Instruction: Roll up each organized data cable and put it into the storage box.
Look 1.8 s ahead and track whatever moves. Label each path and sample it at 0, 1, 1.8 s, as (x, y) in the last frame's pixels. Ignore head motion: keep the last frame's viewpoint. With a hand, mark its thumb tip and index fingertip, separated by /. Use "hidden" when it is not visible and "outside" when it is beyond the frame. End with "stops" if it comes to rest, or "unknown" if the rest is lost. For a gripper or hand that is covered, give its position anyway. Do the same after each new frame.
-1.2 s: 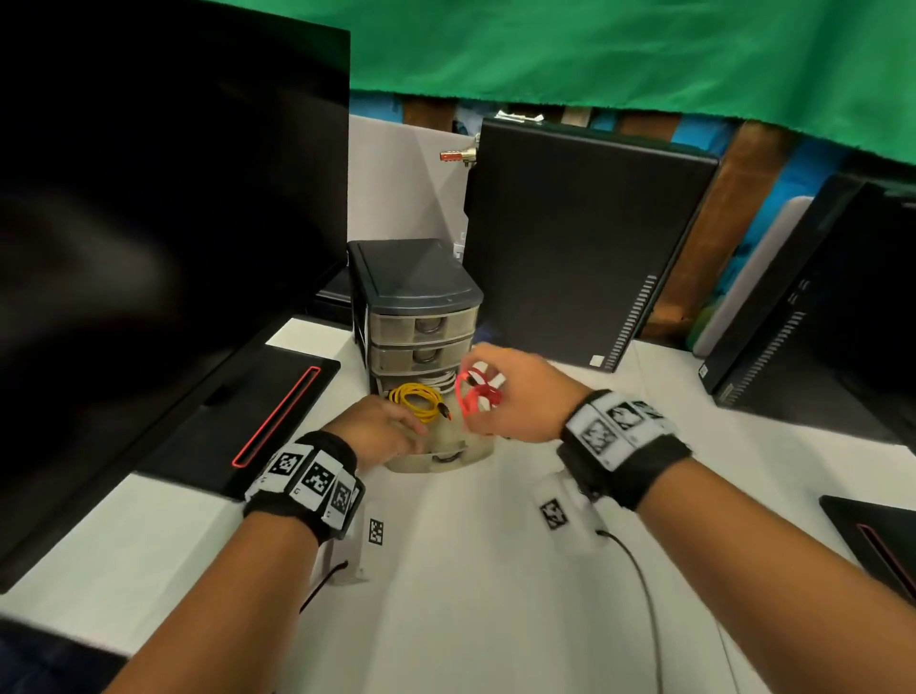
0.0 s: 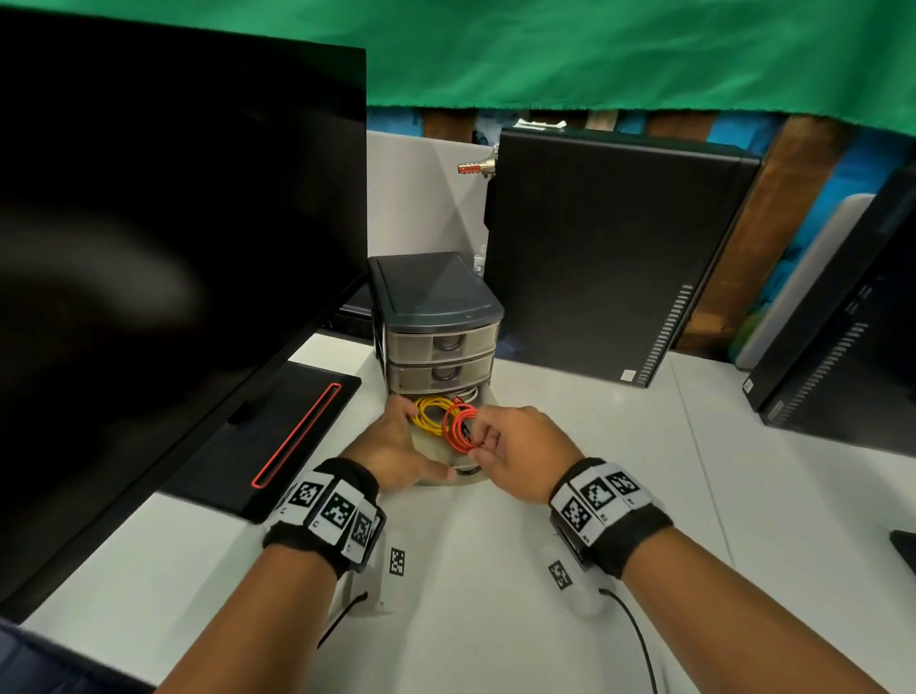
coiled red cable: (459, 426) (462, 390) hidden
translucent plastic drawer: (444, 455) (449, 403) (440, 404)
left hand: (454, 477)/(418, 416) (437, 407)/(406, 384) (425, 402)/(406, 392)
right hand: (477, 454)/(477, 449) (475, 415)/(479, 417) (444, 424)/(449, 392)

